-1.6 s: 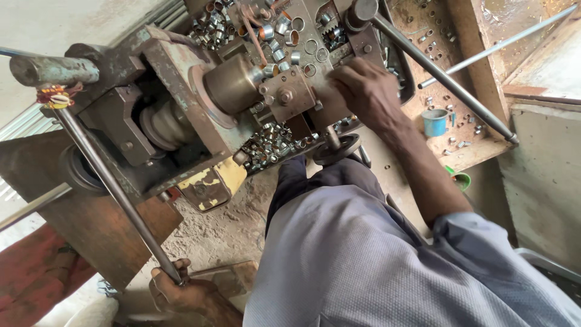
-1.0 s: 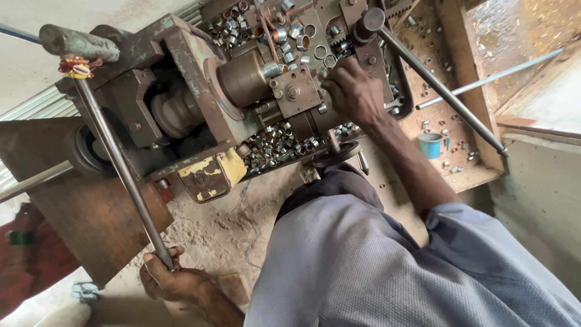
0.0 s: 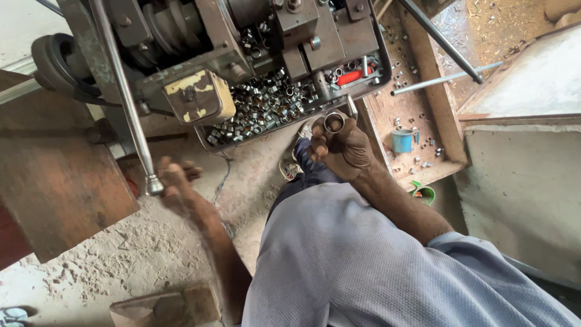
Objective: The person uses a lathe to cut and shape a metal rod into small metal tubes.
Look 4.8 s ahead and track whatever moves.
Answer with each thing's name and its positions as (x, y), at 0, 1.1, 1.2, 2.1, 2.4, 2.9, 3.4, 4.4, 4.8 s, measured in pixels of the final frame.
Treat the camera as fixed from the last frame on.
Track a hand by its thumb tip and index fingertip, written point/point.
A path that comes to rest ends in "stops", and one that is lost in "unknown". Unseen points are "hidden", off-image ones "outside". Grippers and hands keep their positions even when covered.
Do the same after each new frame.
small metal ring: (334, 123) (277, 169) (277, 164) (278, 140) (282, 134) (312, 87) (324, 84) (331, 79) (332, 80)
red plastic tube: (352, 76) (352, 76) (352, 76) (352, 76) (345, 78) (398, 69) (387, 44) (393, 16) (397, 10)
left hand: (174, 166)/(172, 162) (286, 177)/(274, 161) (282, 171)/(273, 155) (281, 152)/(271, 140) (287, 145)/(272, 133) (314, 101)/(301, 77) (324, 99)/(314, 74) (333, 90)/(328, 73) (331, 90)/(326, 73)
right hand: (353, 122)/(337, 129) (353, 132)/(351, 140) (364, 112)/(364, 118) (335, 101)/(327, 93) (341, 97)/(343, 87) (392, 98)/(408, 92) (380, 82)/(386, 64) (377, 83)/(376, 62) (378, 85)/(378, 62)

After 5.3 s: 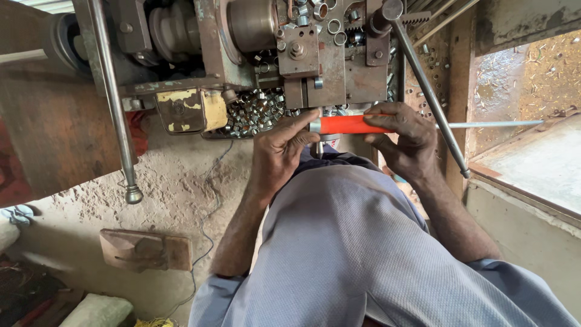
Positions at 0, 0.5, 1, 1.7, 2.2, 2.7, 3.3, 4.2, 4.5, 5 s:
small metal ring: (315, 125) (316, 132) (315, 143) (319, 154) (321, 157) (303, 148) (292, 143) hidden hidden hidden
red plastic tube: (356, 124) (358, 128) (351, 134) (355, 141) (360, 143) (387, 134) (375, 123) (351, 113) (340, 108) (340, 108)
small metal ring: (319, 83) (319, 83) (319, 83) (319, 83) (319, 83) (319, 83) (319, 83) (319, 83) (319, 67) (343, 20)
left hand: (309, 130)/(315, 113) (311, 159)/(292, 101) (331, 158)/(323, 124) (331, 162)/(322, 140) (333, 163)/(324, 145) (252, 152)/(249, 148) (298, 151)/(295, 139) (279, 205)/(265, 199) (279, 198)/(268, 190) (270, 193)/(260, 186)
right hand: (362, 139)/(365, 122) (376, 121)/(371, 119) (378, 111)/(368, 123) (382, 110)/(371, 127) (386, 113)/(376, 129) (406, 124)/(404, 128) (377, 126)/(384, 123) (309, 85)/(325, 63) (319, 69)/(328, 61) (339, 33)/outside

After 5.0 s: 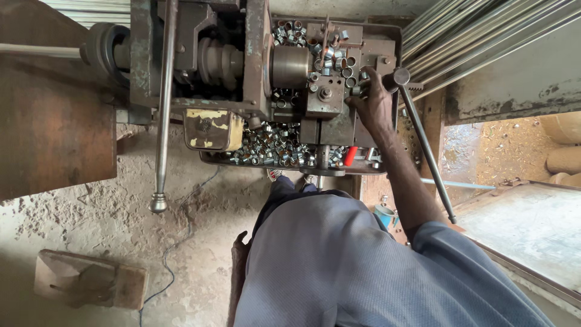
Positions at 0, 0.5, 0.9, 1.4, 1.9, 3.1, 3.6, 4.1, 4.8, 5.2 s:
left hand: (257, 231)/(246, 224) (256, 229)/(246, 222) (256, 231)/(247, 223) (257, 231)/(246, 224) (256, 233)/(247, 224) (256, 199)/(252, 192) (300, 146)/(302, 124) (295, 139)/(295, 118) (295, 123)/(296, 110) (299, 101)/(300, 91)
right hand: (348, 100)/(369, 67) (352, 86)/(349, 45) (346, 76)/(334, 59) (341, 82)/(341, 56) (337, 62)/(334, 53) (370, 45)/(370, 44) (358, 51)/(362, 51) (353, 72)/(352, 64) (368, 94)/(370, 88) (364, 107)/(365, 103)

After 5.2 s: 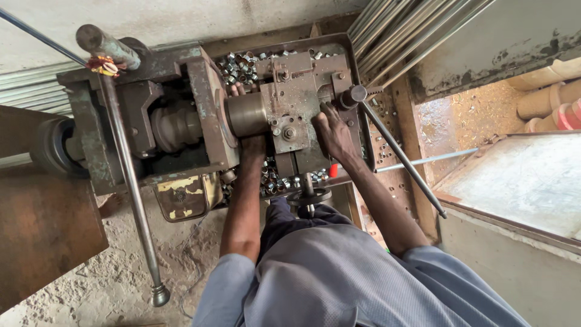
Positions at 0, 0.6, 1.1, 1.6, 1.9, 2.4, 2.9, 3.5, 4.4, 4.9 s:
dark steel carriage lever: (404, 157) (404, 162) (375, 140) (381, 142) (387, 168) (378, 164) (396, 178) (356, 195) (332, 176) (379, 206)
left hand: (260, 116)/(258, 106) (257, 152)/(256, 136) (271, 269)/(269, 263) (273, 315)/(272, 312) (255, 326)/(255, 322) outside/(227, 322) (243, 287)/(252, 282) outside outside outside
right hand: (321, 112)/(323, 105) (353, 118)/(375, 103) (345, 130)/(351, 135) (348, 137)/(367, 118) (360, 168)/(381, 140) (374, 189)/(396, 186) (386, 194)/(394, 193) (354, 223)/(359, 220) (345, 219)/(346, 224) (346, 229)/(350, 237)

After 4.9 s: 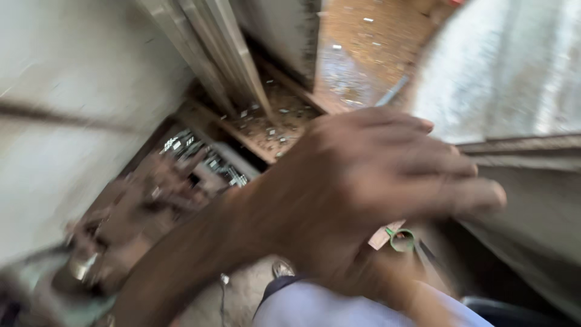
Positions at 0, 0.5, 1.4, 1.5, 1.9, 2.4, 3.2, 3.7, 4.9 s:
dark steel carriage lever: (240, 208) (305, 175) (266, 163) (260, 170) (225, 219) (212, 235) stops
lathe handwheel: (207, 255) (207, 255) (207, 255) (207, 255) (207, 255) (207, 255) (247, 273) (253, 271) (247, 279)
left hand: (443, 291)/(471, 202) outside outside outside outside outside outside outside outside
right hand: (257, 232)/(274, 227) (328, 200)/(350, 201) (307, 170)/(332, 164) (301, 173)/(325, 169) (261, 205)/(261, 190) (312, 251)/(317, 231) (255, 275)/(261, 263) (258, 276)/(267, 266) (271, 280)/(274, 274)

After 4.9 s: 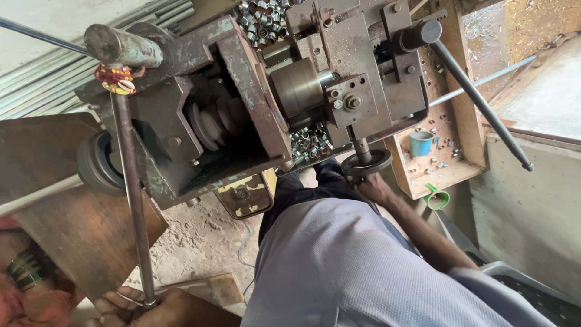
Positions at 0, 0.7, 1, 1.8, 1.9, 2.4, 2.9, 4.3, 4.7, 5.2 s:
left hand: (123, 288)/(96, 317) (102, 317)/(87, 316) (100, 323)/(88, 316) (114, 302)/(98, 310) (122, 290)/(104, 311) (141, 284)/(115, 310) (91, 322)/(92, 296) (99, 317)/(85, 316) (95, 322)/(83, 309) (122, 309)/(113, 301)
right hand: (357, 178)/(354, 175) (404, 150)/(387, 172) (407, 149)/(388, 172) (347, 174)/(349, 174) (363, 164)/(362, 165) (375, 164)/(372, 156) (368, 175)/(363, 180) (404, 150)/(388, 170) (372, 163)/(370, 162) (366, 162)/(364, 159)

